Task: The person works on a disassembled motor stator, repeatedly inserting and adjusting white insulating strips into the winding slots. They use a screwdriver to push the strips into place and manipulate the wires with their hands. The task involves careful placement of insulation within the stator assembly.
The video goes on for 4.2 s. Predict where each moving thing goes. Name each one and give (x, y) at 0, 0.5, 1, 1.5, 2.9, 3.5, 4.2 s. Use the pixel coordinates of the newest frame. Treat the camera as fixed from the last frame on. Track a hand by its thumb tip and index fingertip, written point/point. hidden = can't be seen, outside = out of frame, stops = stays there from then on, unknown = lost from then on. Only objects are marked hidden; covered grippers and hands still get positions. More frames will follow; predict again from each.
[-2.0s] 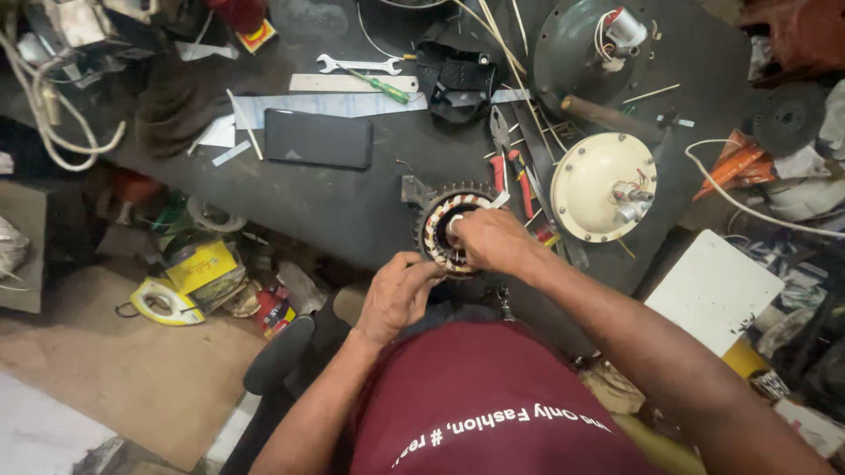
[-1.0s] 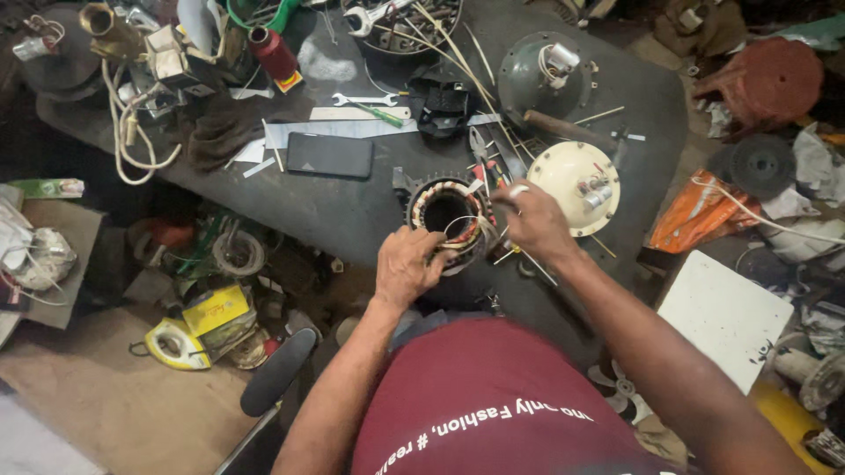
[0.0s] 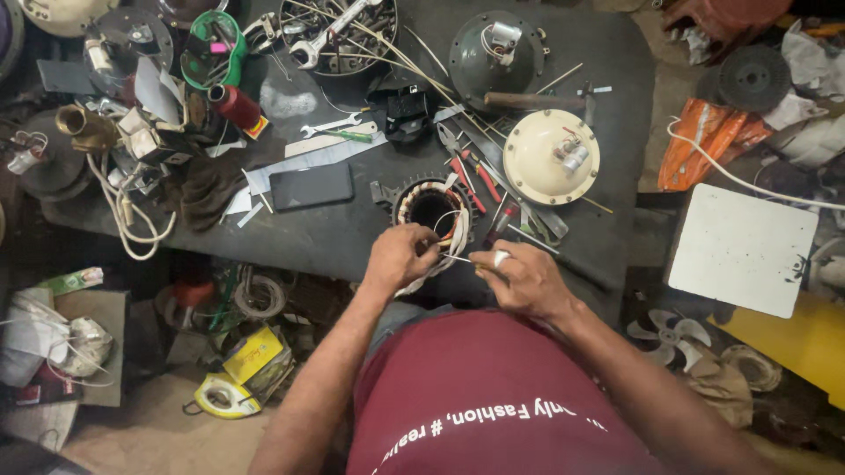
long white insulating tape: (452, 251) (447, 251) (453, 243) (458, 234) (436, 246) (436, 257) (443, 270)
left hand: (435, 248)/(436, 243) (423, 252)/(428, 236) (435, 259)/(432, 251) (438, 261)/(439, 252) (416, 258)/(433, 245) (425, 253)/(444, 214) (425, 254)/(443, 218)
right hand: (478, 273)/(472, 256) (469, 257)/(464, 245) (469, 255)/(460, 246) (476, 257)/(468, 250) (449, 271)/(422, 246) (462, 265)/(458, 260) (484, 260)/(479, 256)

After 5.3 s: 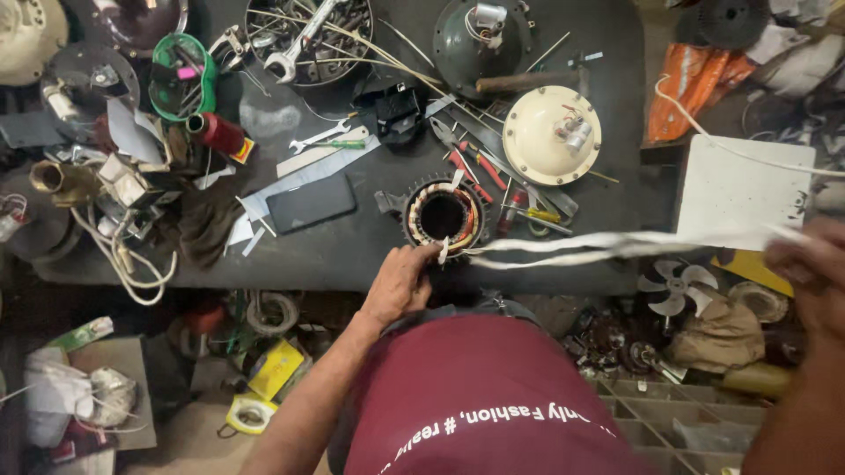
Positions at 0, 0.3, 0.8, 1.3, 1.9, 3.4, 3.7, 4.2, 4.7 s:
long white insulating tape: (535, 229) (555, 218) (586, 218) (578, 212) (578, 211) (559, 206) (567, 203) (576, 203) (561, 216)
left hand: (423, 275)/(438, 245) (438, 263)/(429, 231) (451, 265)/(434, 246) (445, 275)/(441, 249) (435, 274)/(396, 237) (424, 252)/(424, 243) (410, 255)/(404, 238) (453, 268)/(440, 245) (455, 267)/(439, 244)

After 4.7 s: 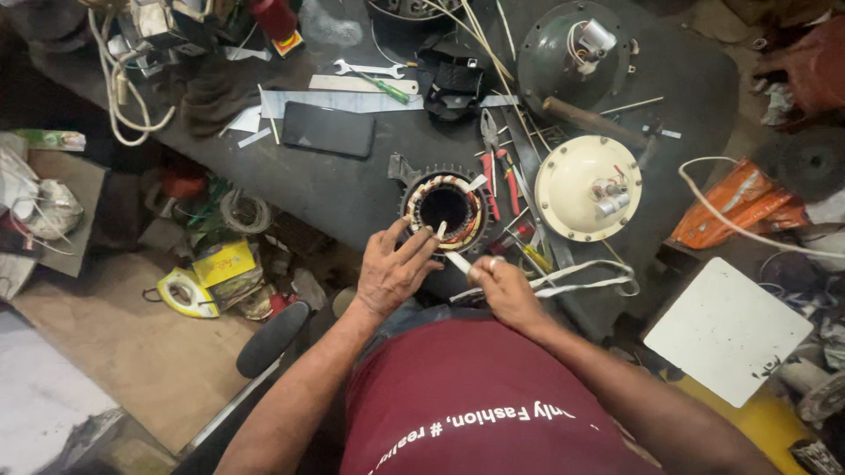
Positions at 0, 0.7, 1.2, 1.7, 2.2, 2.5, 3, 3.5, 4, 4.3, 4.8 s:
long white insulating tape: (561, 277) (541, 279) (547, 280) (561, 274) (558, 274) (555, 278) (544, 268) (535, 293) (483, 321) (491, 319) (475, 316)
yellow-handled screwdriver: (535, 257) (535, 257) (535, 257) (535, 257) (535, 257) (535, 257) (535, 257) (535, 257) (537, 269) (553, 240) (507, 110)
left hand: (437, 266)/(434, 239) (442, 268)/(430, 243) (490, 209)/(467, 170) (479, 200)/(467, 168) (502, 210)/(484, 171) (497, 213)/(483, 172) (420, 215)/(378, 172) (397, 250)/(394, 245) (430, 269)/(434, 271) (425, 269)/(425, 270) (423, 275)/(427, 273)
right hand: (476, 280)/(476, 285) (465, 280)/(468, 286) (467, 283)/(469, 293) (476, 271)/(475, 281) (476, 278)/(477, 290) (477, 282)/(477, 294) (476, 275)/(476, 287) (443, 304)/(441, 311) (524, 280)/(530, 269) (547, 256)/(559, 246) (534, 277)/(536, 256)

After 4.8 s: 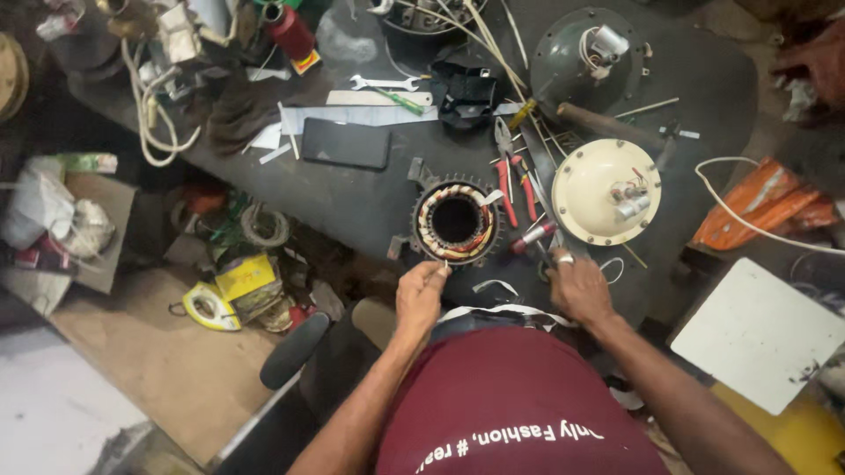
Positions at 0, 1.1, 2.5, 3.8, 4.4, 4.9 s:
long white insulating tape: (495, 310) (464, 284) (479, 281) (464, 287) (462, 300) (477, 292)
red-headed mallet: (547, 260) (488, 232) (491, 232) (482, 246) (506, 270) (537, 226)
left hand: (442, 271)/(446, 269) (436, 269)/(440, 271) (430, 264)/(436, 270) (432, 264)/(438, 263) (433, 260)/(435, 256) (450, 295)/(451, 294)
right hand: (553, 272)/(555, 250) (477, 246)/(465, 212) (489, 228)/(466, 205) (481, 245)/(471, 214) (521, 293)/(491, 252) (527, 256)/(525, 233)

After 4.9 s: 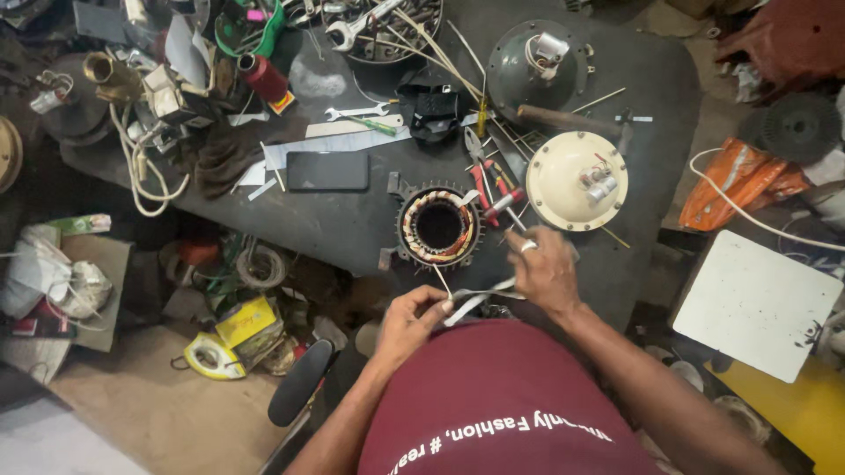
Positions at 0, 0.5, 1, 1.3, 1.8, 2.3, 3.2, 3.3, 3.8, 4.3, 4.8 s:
long white insulating tape: (473, 298) (450, 288) (446, 281) (450, 295) (444, 292) (444, 289) (441, 277) (441, 277) (440, 283) (440, 277) (435, 289)
left hand: (447, 305)/(448, 304) (464, 316)/(454, 316) (469, 316)/(461, 315) (438, 289)/(443, 292) (437, 287)/(444, 291) (438, 292)/(443, 294) (433, 267)/(429, 259) (432, 267)/(424, 258) (433, 274)/(431, 267) (437, 282)/(434, 277) (437, 286)/(428, 285)
right hand: (515, 257)/(509, 235) (460, 294)/(452, 287) (457, 291)/(455, 295) (456, 295)/(457, 300) (460, 288)/(456, 278) (451, 280)/(444, 275) (449, 275)/(450, 269) (451, 275)/(453, 269) (448, 289)/(440, 281) (438, 264)/(436, 256) (441, 269)/(436, 260)

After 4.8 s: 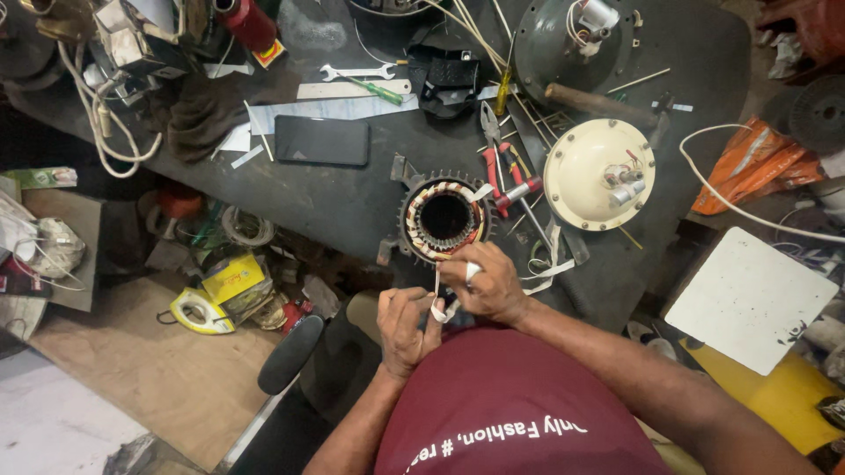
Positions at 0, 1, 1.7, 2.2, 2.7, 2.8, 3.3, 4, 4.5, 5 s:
long white insulating tape: (441, 303) (455, 293) (447, 288) (449, 294) (458, 289) (457, 285) (453, 282) (455, 283) (461, 249) (457, 252)
left hand: (443, 300)/(434, 299) (440, 274)/(435, 264) (434, 273)/(436, 266) (445, 294)/(450, 286) (442, 285)/(446, 271) (437, 280)/(438, 262) (439, 270)/(442, 257) (434, 270)/(443, 260) (442, 252)/(444, 233) (430, 239)/(436, 224)
right hand: (448, 280)/(443, 273) (463, 293)/(451, 288) (457, 296)/(452, 288) (444, 276)/(446, 270) (450, 282)/(445, 266) (451, 287)/(445, 273) (457, 291)/(447, 284) (460, 289)/(453, 279) (473, 234)/(467, 227) (457, 230)/(465, 220)

